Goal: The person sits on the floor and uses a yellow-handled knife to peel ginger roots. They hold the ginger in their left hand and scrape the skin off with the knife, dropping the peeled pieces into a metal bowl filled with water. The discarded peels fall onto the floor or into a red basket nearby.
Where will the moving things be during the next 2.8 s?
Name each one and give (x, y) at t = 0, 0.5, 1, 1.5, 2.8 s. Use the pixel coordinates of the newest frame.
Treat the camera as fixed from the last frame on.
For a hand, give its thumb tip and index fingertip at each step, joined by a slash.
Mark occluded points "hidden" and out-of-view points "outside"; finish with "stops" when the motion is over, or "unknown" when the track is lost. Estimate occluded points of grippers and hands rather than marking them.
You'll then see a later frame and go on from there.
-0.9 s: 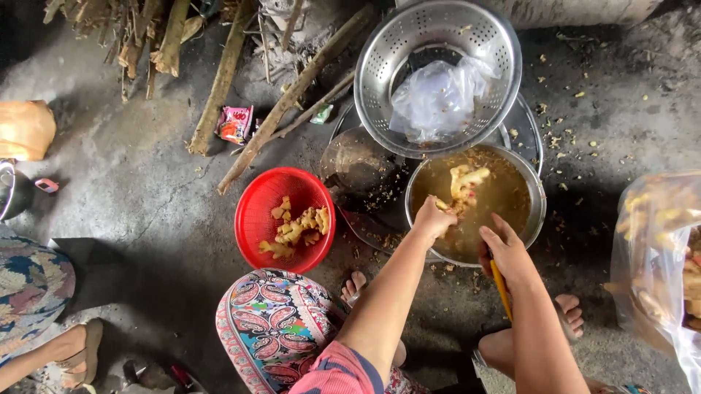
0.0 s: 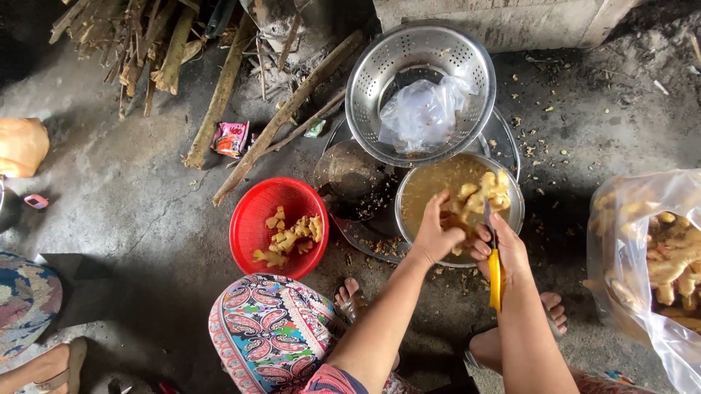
large knobby ginger root: (480, 199) (456, 190) (461, 193) (462, 194) (471, 198)
yellow-handled knife: (494, 260) (478, 265) (471, 266) (470, 267) (463, 265)
left hand: (462, 235)/(448, 192) (442, 198)/(435, 187) (443, 195)/(439, 183) (445, 197)/(444, 187) (453, 206)/(444, 190)
right hand: (495, 211)/(492, 231) (469, 221)/(462, 201) (461, 220)/(458, 202) (459, 220)/(456, 205) (454, 220)/(455, 220)

